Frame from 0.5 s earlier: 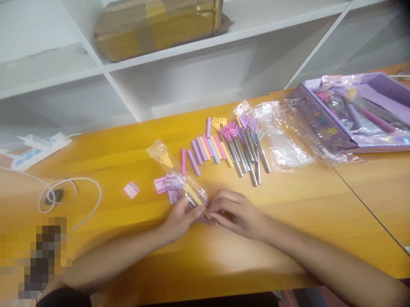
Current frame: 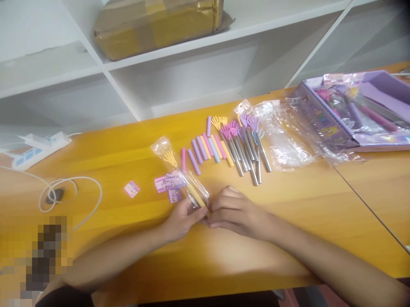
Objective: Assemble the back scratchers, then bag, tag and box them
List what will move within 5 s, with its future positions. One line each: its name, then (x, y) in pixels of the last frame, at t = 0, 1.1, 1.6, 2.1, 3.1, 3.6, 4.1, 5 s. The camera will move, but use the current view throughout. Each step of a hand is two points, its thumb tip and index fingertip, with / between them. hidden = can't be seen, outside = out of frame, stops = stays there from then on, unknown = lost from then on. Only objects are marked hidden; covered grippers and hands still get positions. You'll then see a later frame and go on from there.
yellow back scratcher in clear bag: (183, 177) (180, 179) (181, 181) (183, 181) (199, 192) (210, 219) (203, 243) (204, 254)
left hand: (207, 209)/(209, 205) (215, 221)/(211, 216) (215, 222)/(214, 216) (216, 223)/(215, 218) (215, 239)/(218, 222) (192, 194)/(189, 186) (191, 207)/(194, 199) (195, 210)/(198, 202)
right hand: (213, 226)/(208, 223) (209, 214)/(211, 213) (207, 219)/(222, 215) (209, 221)/(207, 229) (227, 220)/(219, 228) (208, 212)/(211, 213) (198, 183)/(198, 187) (179, 180)/(176, 176)

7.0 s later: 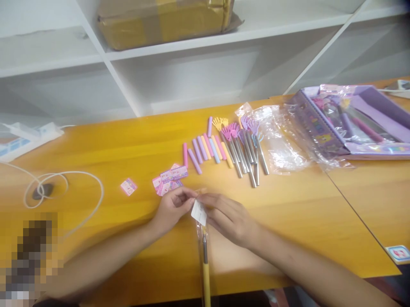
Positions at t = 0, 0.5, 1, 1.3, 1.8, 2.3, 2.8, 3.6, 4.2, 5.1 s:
pink and purple label card: (199, 212) (201, 209) (215, 189) (215, 186) (211, 190) (211, 184) (209, 184) (206, 188) (205, 193) (205, 201)
left hand: (195, 200)/(195, 197) (198, 203)/(194, 186) (196, 208)/(197, 193) (195, 208)/(206, 201) (197, 211)/(204, 191) (192, 207)/(200, 187) (189, 207)/(198, 185) (189, 205)/(199, 185) (189, 205)/(200, 186) (188, 214)/(204, 185)
right hand: (208, 215)/(201, 215) (208, 210)/(205, 215) (212, 194)/(223, 199) (215, 191)/(219, 194) (220, 193)/(212, 190) (221, 187)/(219, 186) (219, 187)/(217, 187) (219, 190)/(210, 186) (216, 195)/(205, 185) (218, 198)/(204, 192)

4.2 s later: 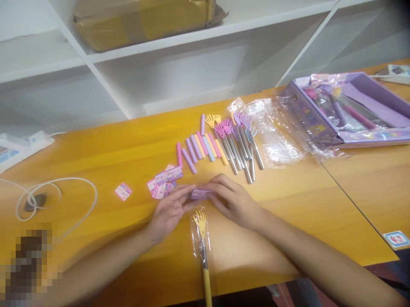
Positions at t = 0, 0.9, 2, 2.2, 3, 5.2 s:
pink and purple label card: (199, 194) (200, 202) (198, 204) (197, 204) (199, 203) hidden
left hand: (183, 207)/(194, 187) (182, 217)/(198, 186) (199, 210)/(201, 202) (195, 205)/(200, 203) (199, 206)/(196, 209) (192, 208)/(202, 215)
right hand: (211, 195)/(199, 186) (213, 198)/(199, 193) (206, 210)/(198, 204) (207, 213)/(198, 207) (198, 208)/(204, 206) unknown

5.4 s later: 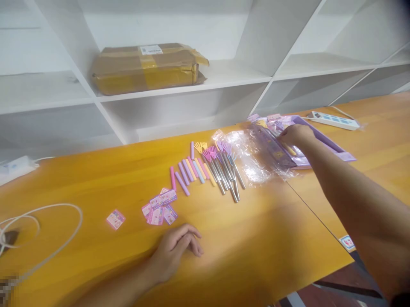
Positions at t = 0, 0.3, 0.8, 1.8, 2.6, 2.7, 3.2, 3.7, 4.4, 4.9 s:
purple-claw metal back scratcher: (236, 168) (236, 168) (232, 165) (185, 197) (192, 238) (194, 236) (228, 195) (229, 195) (236, 202) (221, 198)
purple handle grip: (182, 183) (182, 183) (182, 183) (182, 183) (191, 225) (190, 225) (186, 223) (189, 224) (190, 226) (183, 224)
left hand: (191, 232)/(200, 240) (193, 234)/(200, 242) (197, 243)/(200, 250) (197, 256)/(204, 261) (188, 232)/(189, 236) (189, 233)/(192, 232) (181, 226)/(191, 229) (188, 228)/(195, 223) (188, 229)/(197, 224) (187, 227)/(193, 219)
right hand: (278, 137)/(284, 139) (269, 135)/(271, 134) (236, 164)/(239, 169) (190, 195)/(193, 193) (186, 253)/(190, 257) (189, 251)/(192, 256) (227, 181)/(220, 196) (231, 184)/(224, 195) (234, 196)/(226, 208) (262, 170)/(240, 171)

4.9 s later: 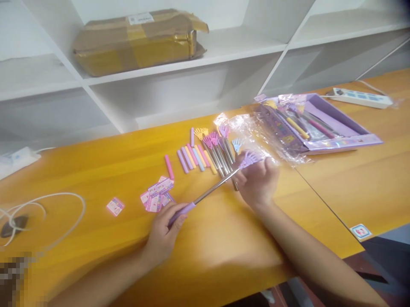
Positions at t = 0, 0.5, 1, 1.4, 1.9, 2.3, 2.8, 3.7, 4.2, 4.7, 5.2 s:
purple-claw metal back scratcher: (217, 185) (214, 192) (209, 192) (210, 193) (208, 199) (202, 204) (199, 211) (199, 215) (199, 206) (195, 198) (195, 212)
purple handle grip: (183, 211) (183, 213) (178, 210) (180, 212) (178, 216) (178, 218) (179, 221) (180, 225) (180, 217) (178, 212) (222, 242)
left hand: (184, 214)/(190, 206) (184, 214)/(189, 210) (176, 212)/(182, 205) (181, 213)/(185, 207) (181, 216)/(182, 216) (182, 217)/(183, 218) (184, 221)/(183, 221) (185, 223)/(184, 224) (183, 215)/(184, 214) (179, 213)/(183, 206) (180, 223)/(183, 214)
right hand: (265, 154)/(241, 156) (245, 156)/(241, 166) (238, 163)/(235, 172) (238, 162)/(237, 176) (224, 173)/(226, 183) (216, 183)/(219, 193) (211, 192)/(214, 204) (212, 192)/(215, 209) (214, 184)/(217, 193) (201, 210)/(199, 213) (198, 218)/(206, 235)

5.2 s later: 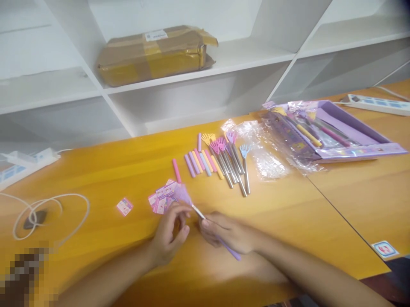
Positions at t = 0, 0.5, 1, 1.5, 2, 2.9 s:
purple-claw metal back scratcher: (202, 216) (199, 238) (183, 168) (199, 183) (183, 179) (183, 180)
purple handle grip: (229, 248) (226, 215) (223, 173) (240, 172) (207, 174) hidden
left hand: (186, 226)/(190, 217) (187, 232)/(178, 242) (62, 228)/(51, 206) (146, 206)/(160, 195) (158, 188)/(164, 184) (164, 183)/(164, 188)
right hand: (205, 221)/(212, 239) (202, 253)/(220, 251) (228, 183)/(225, 191) (254, 174)/(247, 183) (199, 181)/(206, 175) (193, 166)/(209, 177)

